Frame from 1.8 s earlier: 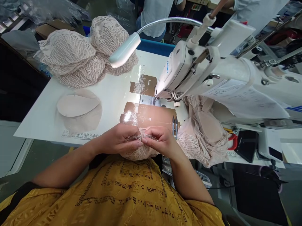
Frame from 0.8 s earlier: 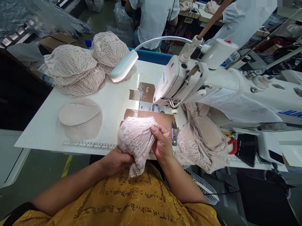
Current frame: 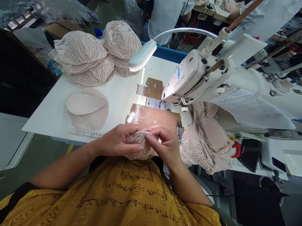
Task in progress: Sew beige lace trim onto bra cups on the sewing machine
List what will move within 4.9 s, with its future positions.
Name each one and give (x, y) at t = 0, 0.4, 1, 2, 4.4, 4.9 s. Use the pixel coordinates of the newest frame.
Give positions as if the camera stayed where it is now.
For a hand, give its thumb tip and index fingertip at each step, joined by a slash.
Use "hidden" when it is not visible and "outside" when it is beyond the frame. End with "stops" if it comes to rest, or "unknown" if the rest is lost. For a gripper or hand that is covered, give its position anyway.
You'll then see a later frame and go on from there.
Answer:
beige lace bra cup: (139, 144) (140, 144) (145, 144) (142, 107) hidden hidden
left hand: (142, 147)/(143, 141) (145, 139)/(145, 139) (149, 138)/(146, 140) (156, 113)/(153, 117) unknown
right hand: (146, 135)/(147, 139) (148, 133)/(150, 138) (151, 134)/(151, 135) (173, 118)/(168, 116) (160, 116)/(157, 113) unknown

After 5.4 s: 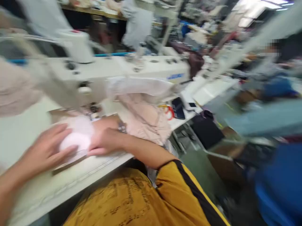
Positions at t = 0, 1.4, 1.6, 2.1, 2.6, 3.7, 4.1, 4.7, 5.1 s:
beige lace bra cup: (75, 136) (81, 150) (77, 148) (67, 145) (68, 148) (70, 145) stops
right hand: (87, 154)/(92, 153) (100, 128)/(93, 126) (99, 128)/(92, 125) (100, 126)/(95, 127) (101, 142)/(94, 143) (107, 145)/(96, 146) (108, 139)/(98, 139) (108, 138)/(100, 137) (107, 137)/(101, 138)

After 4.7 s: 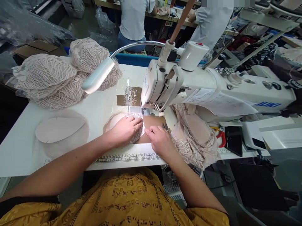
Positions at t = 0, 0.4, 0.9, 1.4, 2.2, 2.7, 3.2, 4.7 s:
beige lace bra cup: (124, 127) (124, 126) (124, 125) (124, 118) (123, 108) (122, 108) (125, 126) (126, 123)
left hand: (137, 129)/(141, 124) (136, 127)/(142, 123) (134, 125)/(141, 120) (133, 119)/(141, 114) (134, 117)/(142, 115) (133, 114)/(142, 111) (135, 119)/(135, 118) (139, 123)/(142, 117)
right hand: (152, 134)/(145, 131) (152, 134)/(145, 132) (150, 132)/(145, 130) (149, 126)/(143, 124) (148, 122)/(142, 117) stops

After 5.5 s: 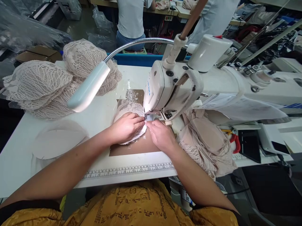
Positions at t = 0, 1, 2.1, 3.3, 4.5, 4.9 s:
left hand: (141, 128)/(146, 123) (140, 132)/(143, 127) (140, 131)/(137, 129) (136, 132)/(143, 128) (141, 134)/(145, 128) (141, 130)/(146, 125)

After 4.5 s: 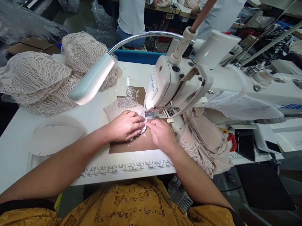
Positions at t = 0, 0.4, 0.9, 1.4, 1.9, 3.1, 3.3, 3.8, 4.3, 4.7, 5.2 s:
beige lace bra cup: (126, 115) (126, 115) (126, 113) (124, 113) (122, 112) (114, 105) (112, 103) stops
beige lace bra cup: (57, 140) (57, 140) (57, 140) (57, 140) (57, 140) (57, 140) (57, 140) (91, 179) (134, 143) (134, 146) (134, 143)
left hand: (142, 131)/(146, 126) (142, 127)/(146, 122) (141, 126)/(145, 118) (141, 133)/(145, 129) (140, 129)/(145, 123) unknown
right hand: (152, 128)/(145, 122) (151, 129)/(144, 126) (153, 126)/(146, 119) (151, 127)/(144, 124) (153, 127)/(145, 120) (150, 126)/(144, 121) (150, 126)/(145, 121) (149, 127)/(144, 121) (146, 134)/(147, 138) (146, 134)/(149, 137) (148, 129)/(145, 122)

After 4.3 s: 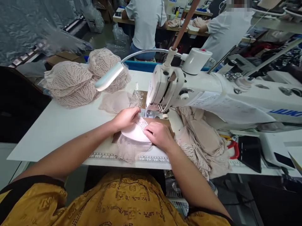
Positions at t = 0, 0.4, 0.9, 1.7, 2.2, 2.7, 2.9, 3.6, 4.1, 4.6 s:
beige lace bra cup: (134, 137) (134, 139) (135, 137) (132, 128) stops
left hand: (136, 117)/(139, 116) (142, 126)/(142, 124) (143, 128)/(146, 118) (138, 121)/(145, 117) (142, 125)/(145, 123) (145, 121)/(142, 123) (144, 119)/(141, 123) (144, 119)/(140, 123) (144, 120)/(144, 120) (144, 120)/(143, 122)
right hand: (145, 130)/(146, 134) (146, 130)/(148, 133) (148, 127)/(146, 120) (152, 123)/(148, 120) (153, 125)/(146, 123) (150, 125)/(146, 126) (149, 124)/(147, 126) (148, 121)/(148, 122) (148, 120)/(146, 123) (151, 124)/(147, 124)

